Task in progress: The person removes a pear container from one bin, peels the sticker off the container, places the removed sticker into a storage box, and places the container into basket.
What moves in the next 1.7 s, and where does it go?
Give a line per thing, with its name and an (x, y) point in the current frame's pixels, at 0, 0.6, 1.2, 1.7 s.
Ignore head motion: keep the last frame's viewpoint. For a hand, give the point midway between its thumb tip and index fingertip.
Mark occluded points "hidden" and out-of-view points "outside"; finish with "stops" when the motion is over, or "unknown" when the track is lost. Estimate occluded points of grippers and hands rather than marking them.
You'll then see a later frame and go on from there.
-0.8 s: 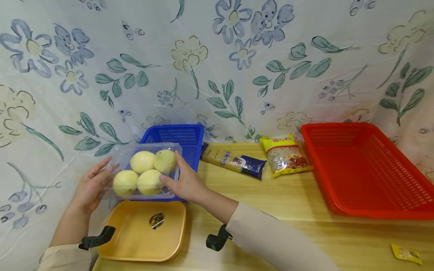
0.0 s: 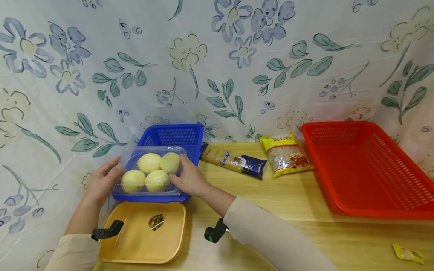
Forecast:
clear plastic container of pears: (151, 172) (157, 172) (163, 174) (163, 174)
left hand: (123, 162) (128, 160) (140, 163) (139, 162)
right hand: (178, 164) (183, 164) (188, 166) (189, 164)

